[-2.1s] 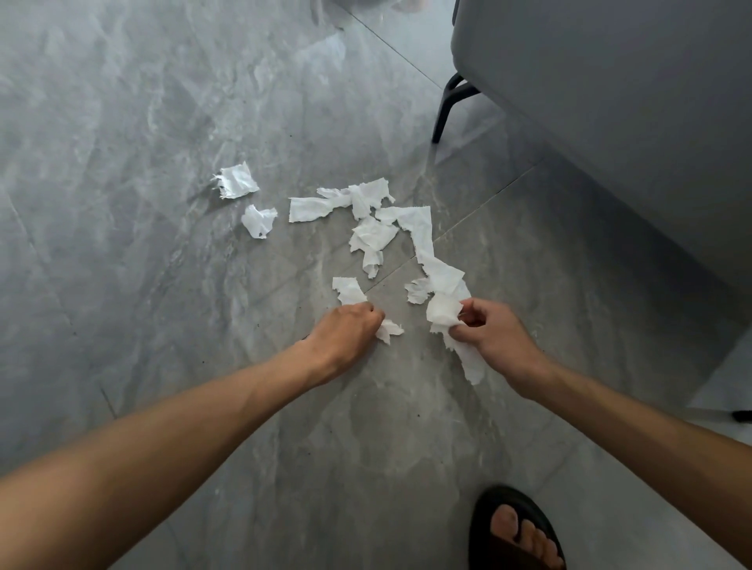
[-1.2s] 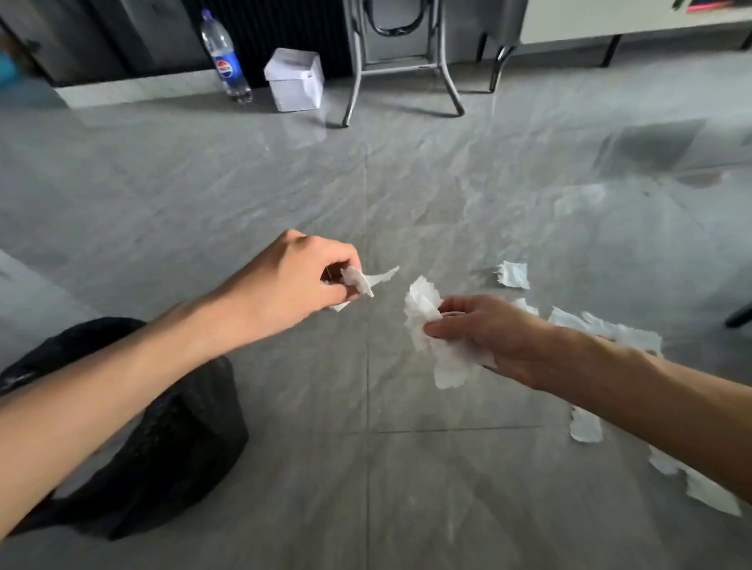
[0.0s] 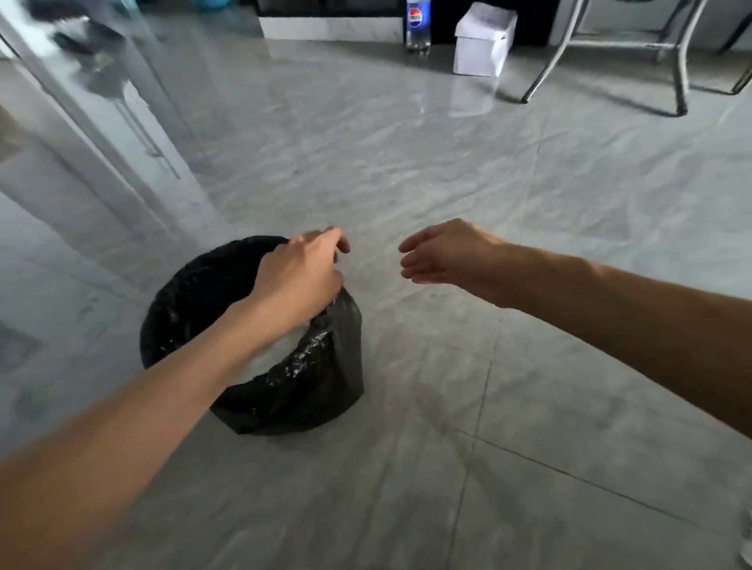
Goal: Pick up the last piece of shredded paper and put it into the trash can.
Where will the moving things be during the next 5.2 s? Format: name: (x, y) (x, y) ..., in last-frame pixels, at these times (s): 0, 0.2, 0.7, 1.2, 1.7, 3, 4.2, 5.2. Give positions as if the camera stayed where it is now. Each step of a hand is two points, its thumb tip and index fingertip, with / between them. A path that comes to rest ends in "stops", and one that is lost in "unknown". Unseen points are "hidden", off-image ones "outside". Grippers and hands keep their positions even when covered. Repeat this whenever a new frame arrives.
small torn white paper scrap: outside outside outside outside outside (663, 288) hidden hidden
ragged white paper piece: outside outside outside outside outside (665, 313) hidden hidden
torn white paper piece: outside outside outside outside outside (672, 389) hidden hidden
crumpled white paper scrap: (721, 386) (721, 386) (721, 386) (721, 386) (721, 386) (721, 386) hidden (741, 379)
left hand: (328, 268)/(348, 247) (484, 297)/(497, 280) outside outside outside (689, 303)/(703, 301) (359, 273)/(367, 253) outside
right hand: (413, 261)/(401, 256) (553, 318)/(535, 310) outside outside outside (710, 411)/(690, 391) (425, 287)/(414, 281) outside

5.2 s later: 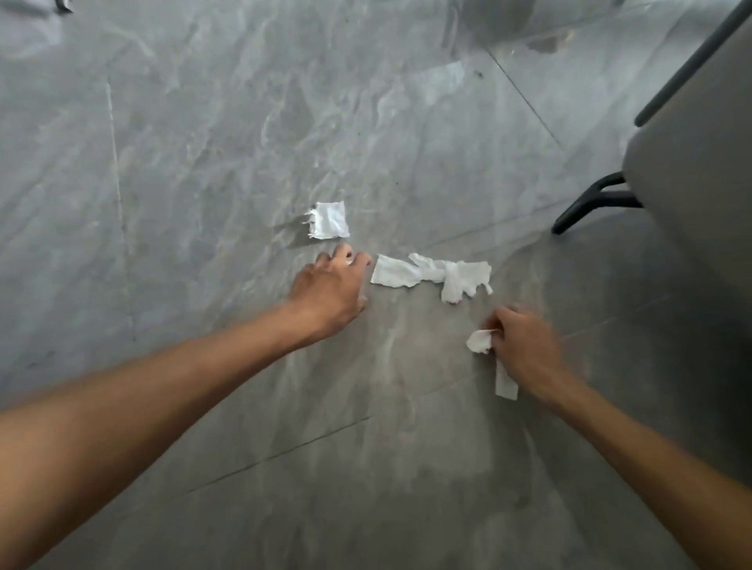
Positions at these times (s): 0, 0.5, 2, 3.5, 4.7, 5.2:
L-shaped white paper strip: (496, 356) (477, 332) outside hidden hidden hidden
ragged white paper piece: (463, 277) (454, 285) outside hidden hidden hidden
rectangular white paper scrap: (395, 271) (395, 271) (395, 271) (395, 271) (274, 291) outside
crumpled white paper scrap: (350, 257) (365, 281) outside hidden hidden hidden
square white paper scrap: (328, 220) (328, 220) (328, 220) (328, 220) (200, 264) outside
left hand: (361, 297)/(362, 265) (369, 282)/(370, 282) outside (178, 326)/(189, 315) (184, 257)/(186, 261) outside
right hand: (498, 334)/(490, 329) (475, 297)/(471, 294) outside (367, 296)/(364, 269) (253, 296)/(246, 293) outside

